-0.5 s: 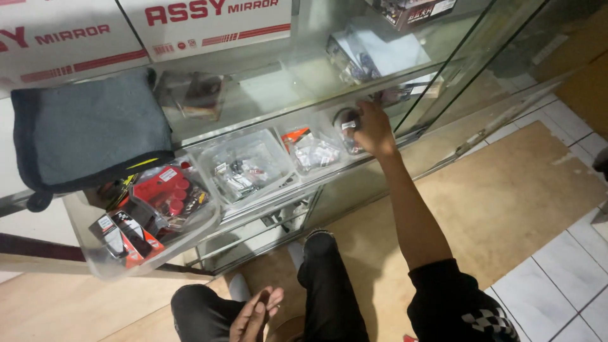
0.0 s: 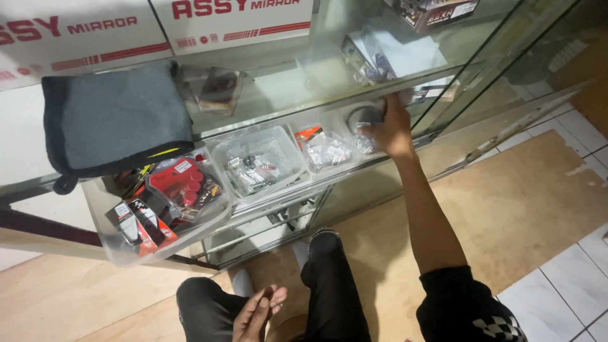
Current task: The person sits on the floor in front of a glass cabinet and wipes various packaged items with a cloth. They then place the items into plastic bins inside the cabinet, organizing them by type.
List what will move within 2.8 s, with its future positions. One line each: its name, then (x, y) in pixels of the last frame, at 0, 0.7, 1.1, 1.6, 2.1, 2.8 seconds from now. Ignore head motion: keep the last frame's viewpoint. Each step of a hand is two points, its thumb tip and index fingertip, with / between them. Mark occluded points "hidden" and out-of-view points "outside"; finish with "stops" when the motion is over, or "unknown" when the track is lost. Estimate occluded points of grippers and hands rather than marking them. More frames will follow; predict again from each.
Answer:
clear plastic bag with coiled black cable: (366, 118) (288, 231) (243, 271) (254, 272) (265, 272) (254, 298)
left hand: (264, 304)/(272, 289) (262, 303)/(248, 265) (236, 298)/(235, 281) (258, 307)/(250, 292) (300, 335)/(248, 268) (239, 289)/(226, 271)
right hand: (359, 132)/(378, 99) (290, 250)/(300, 226) (274, 272)/(264, 257) (277, 266)/(269, 248) (263, 262)/(271, 227) (274, 307)/(268, 306)

